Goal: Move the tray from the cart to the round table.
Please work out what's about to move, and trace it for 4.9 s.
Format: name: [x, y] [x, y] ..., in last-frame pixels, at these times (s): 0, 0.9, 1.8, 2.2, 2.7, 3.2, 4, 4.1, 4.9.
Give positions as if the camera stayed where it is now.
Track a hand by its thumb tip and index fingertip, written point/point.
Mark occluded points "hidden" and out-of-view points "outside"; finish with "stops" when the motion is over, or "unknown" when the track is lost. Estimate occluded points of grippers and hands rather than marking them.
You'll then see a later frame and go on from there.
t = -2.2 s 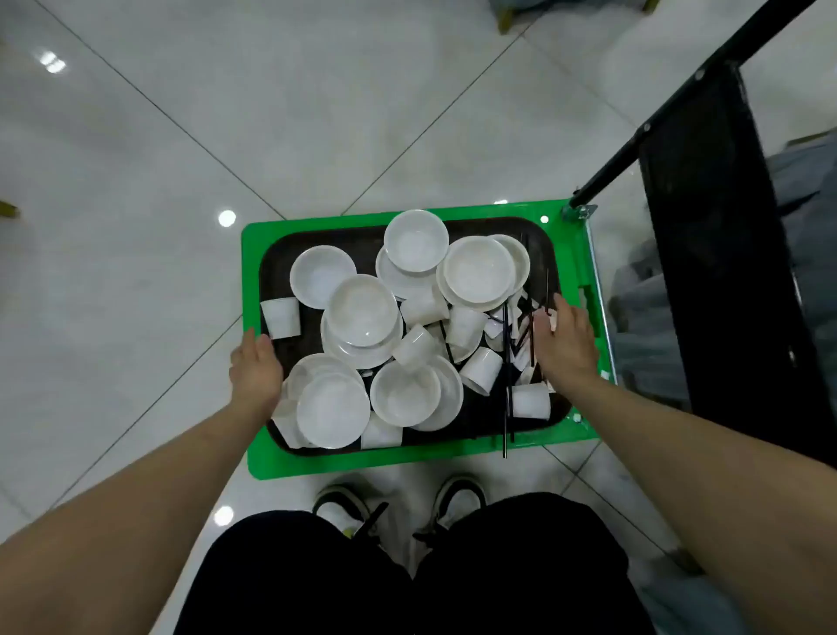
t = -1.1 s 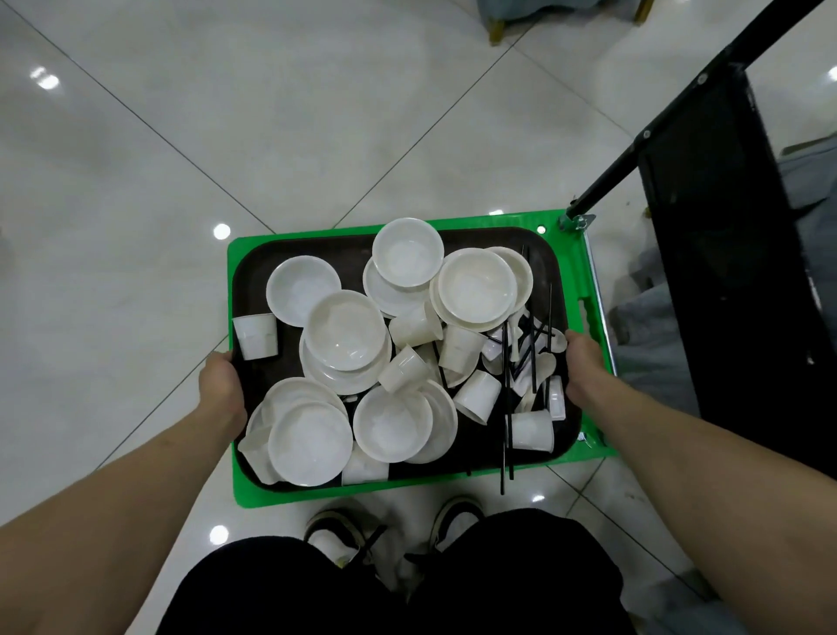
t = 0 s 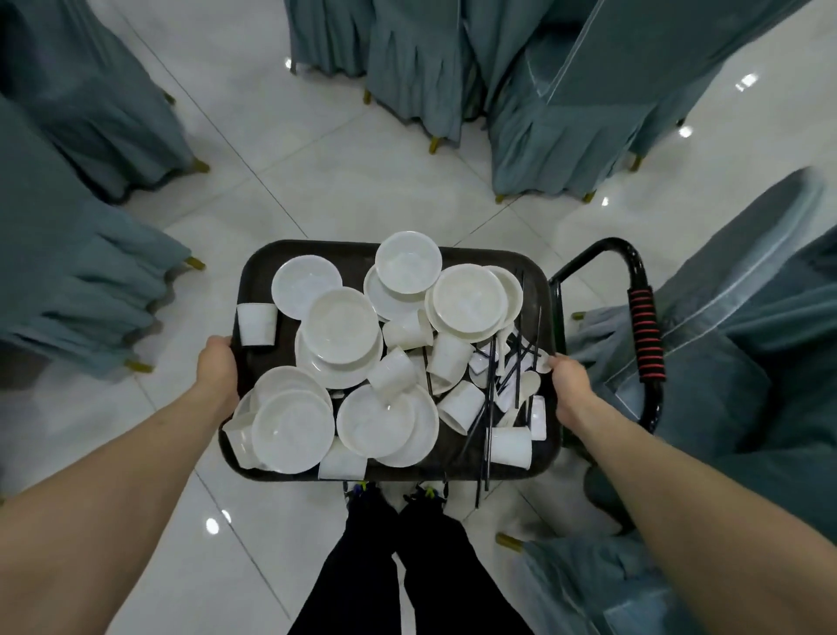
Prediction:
dark serving tray: [392, 360] [130, 362] outside outside outside outside outside outside outside
white bowl with saucer: [340, 331] outside outside outside outside outside outside outside outside
white chopstick rest: [538, 418] [408, 328] outside outside outside outside outside outside outside
pair of black chopsticks: [488, 419] [316, 381] outside outside outside outside outside outside outside
white ceramic spoon: [523, 391] [367, 295] outside outside outside outside outside outside outside
left hand: [228, 346]/[253, 342] outside outside unknown
right hand: [547, 367]/[538, 358] [397, 247]/[388, 247] outside outside outside outside outside outside outside

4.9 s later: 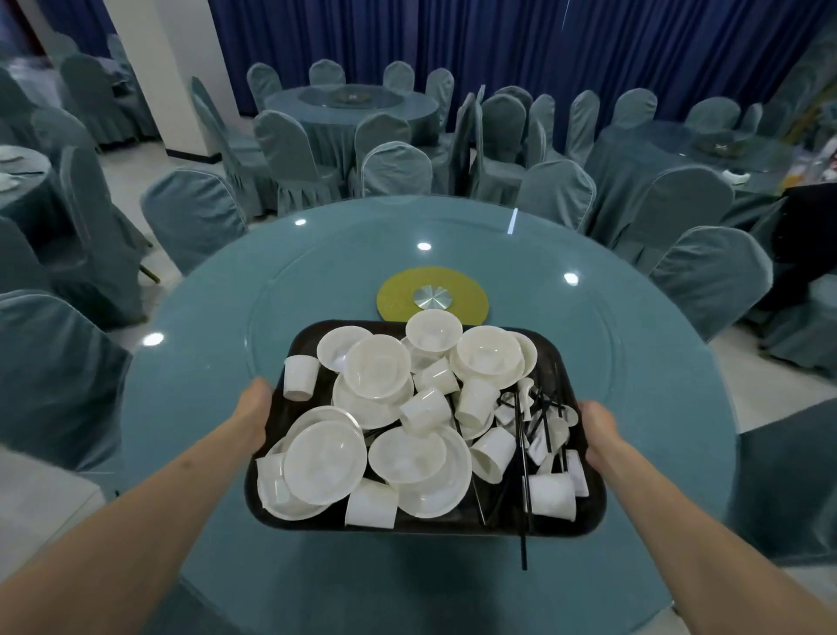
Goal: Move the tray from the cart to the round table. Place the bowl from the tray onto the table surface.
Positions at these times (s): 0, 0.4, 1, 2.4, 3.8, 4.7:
dark serving tray: [428, 422] [431, 396] [433, 386] stops
white bowl with saucer: [375, 372] [387, 352] [395, 346] stops
white chopstick rest: [577, 473] [561, 441] [542, 422] [531, 416] hidden hidden
pair of black chopsticks: [522, 474] [511, 436] [500, 412] [493, 407] stops
white ceramic spoon: [555, 439] [541, 412] [526, 399] [517, 395] hidden hidden
left hand: [264, 396]/[277, 399] [293, 369]/[304, 372] [327, 357]/[338, 361] [326, 357]/[334, 365] [366, 354]/[368, 358] [368, 345]/[371, 348]
right hand: [573, 414]/[567, 414] [556, 388]/[548, 389] [540, 375]/[535, 379] [528, 377]/[533, 379] [416, 319]/[416, 326] [422, 335]/[421, 340]

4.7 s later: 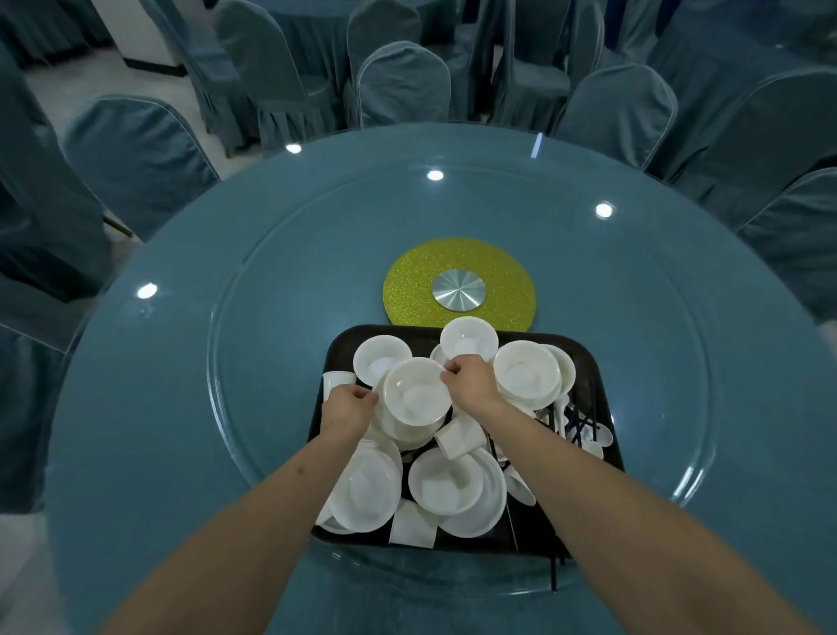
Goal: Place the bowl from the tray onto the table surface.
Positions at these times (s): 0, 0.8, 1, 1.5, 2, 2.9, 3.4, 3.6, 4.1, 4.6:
white bowl with saucer: [416, 397] [420, 434] [429, 466] [502, 570] outside outside stops
left hand: [371, 392]/[375, 398] [373, 433]/[376, 434] [379, 466]/[382, 459] [458, 548]/[459, 553] [544, 633]/outside outside outside outside [504, 599]/[500, 574] [502, 602]/[499, 577]
right hand: [449, 377]/[448, 383] [459, 425]/[461, 434] [471, 461]/[473, 465] [547, 563]/[548, 566] outside outside outside outside [636, 555]/[633, 540] [610, 508]/[614, 469]

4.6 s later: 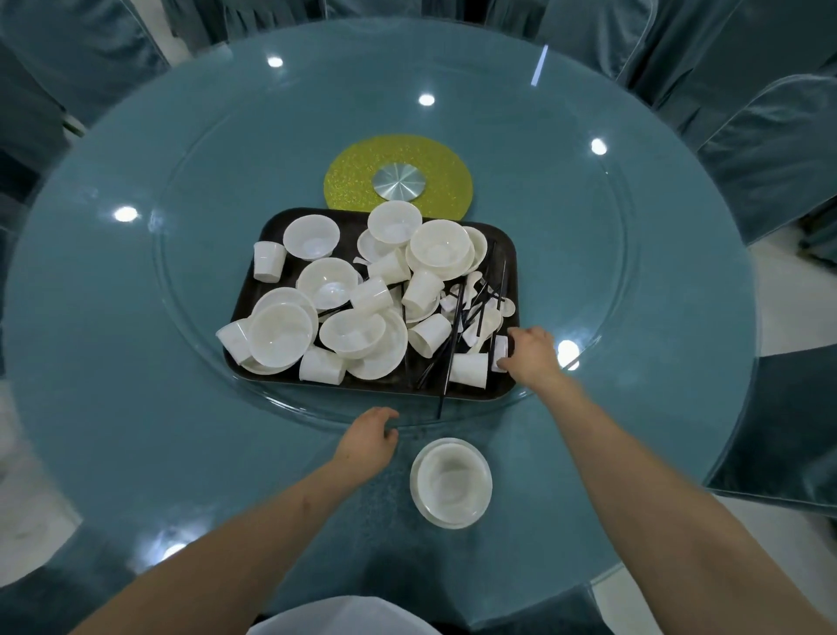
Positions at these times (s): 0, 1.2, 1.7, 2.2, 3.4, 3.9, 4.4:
white chopstick rest: [500, 354] [516, 376] [553, 444] [545, 489] [542, 484] [541, 486] [548, 493]
left hand: [392, 424]/[395, 410] [389, 432]/[398, 426] [390, 438]/[402, 437] [392, 440]/[402, 440] [388, 437]/[397, 435] [390, 435]/[398, 433] [405, 414]/[408, 417]
right hand: [500, 362]/[512, 334] [522, 383]/[522, 377] [567, 447]/[559, 451] [538, 490]/[542, 485] [532, 484]/[535, 493] [533, 484]/[531, 495] [523, 438]/[517, 450]

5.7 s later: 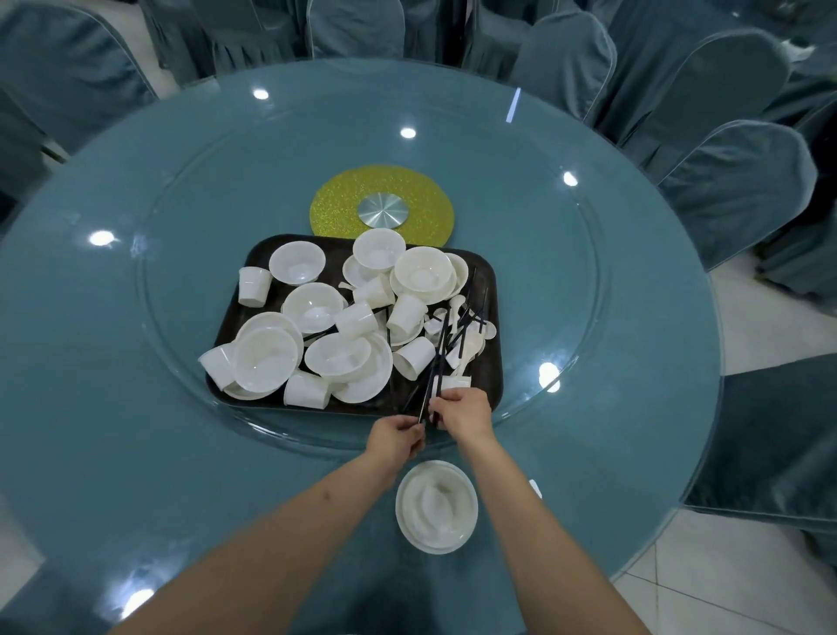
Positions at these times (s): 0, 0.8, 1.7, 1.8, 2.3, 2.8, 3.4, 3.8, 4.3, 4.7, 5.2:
pair of black chopsticks: [434, 371] [443, 389] [472, 405] [485, 407] [544, 470] [544, 504] [541, 509] stops
left hand: [420, 430]/[426, 430] [417, 456]/[418, 451] [443, 481]/[447, 483] [451, 480]/[455, 483] [401, 443]/[404, 440] [403, 450]/[397, 459] [401, 444]/[393, 457] [402, 445]/[391, 466] [400, 446]/[391, 467] [396, 445]/[391, 463] [374, 434]/[373, 450]
right hand: [429, 407]/[430, 412] [427, 436]/[426, 444] [457, 430]/[459, 428] [470, 434]/[468, 433] [540, 500]/[536, 507] [552, 530]/[560, 541] [551, 539]/[557, 542] [550, 543]/[556, 537] [550, 544]/[557, 536] [548, 502]/[550, 508] [492, 420]/[490, 421]

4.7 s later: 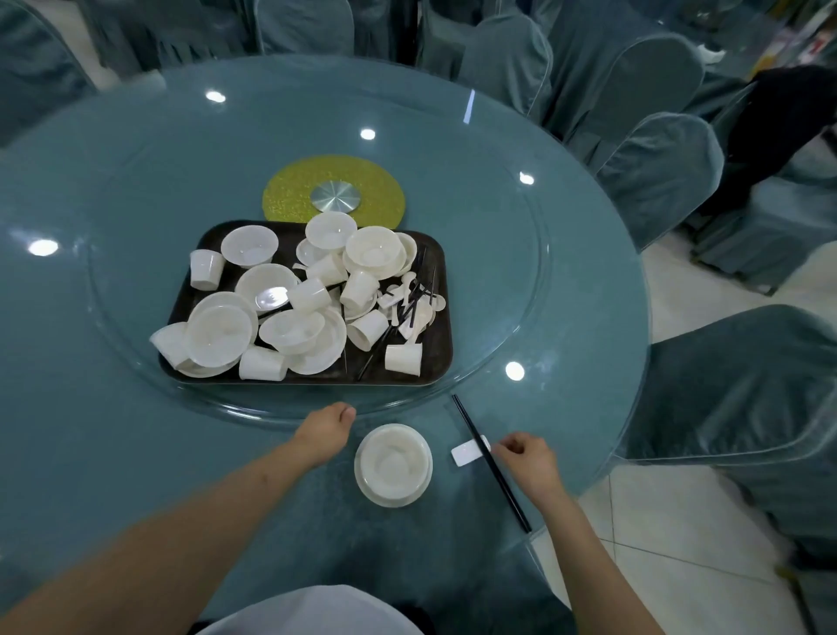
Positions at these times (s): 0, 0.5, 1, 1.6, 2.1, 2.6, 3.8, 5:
white ceramic spoon: [421, 318] [421, 318] [421, 318] [422, 319] [437, 308] [449, 328] [469, 444] [463, 449]
left hand: [351, 407]/[347, 425] [330, 399]/[330, 414] [330, 397]/[331, 412] [328, 398]/[329, 414] [332, 399]/[334, 413] [335, 402]/[336, 414] stops
right hand: [494, 449]/[496, 454] [441, 379]/[439, 380] [433, 319]/[432, 320] [433, 316]/[431, 320] [448, 299]/[449, 300] [455, 338]/[456, 329] [474, 459]/[479, 451] [461, 469]/[471, 470]

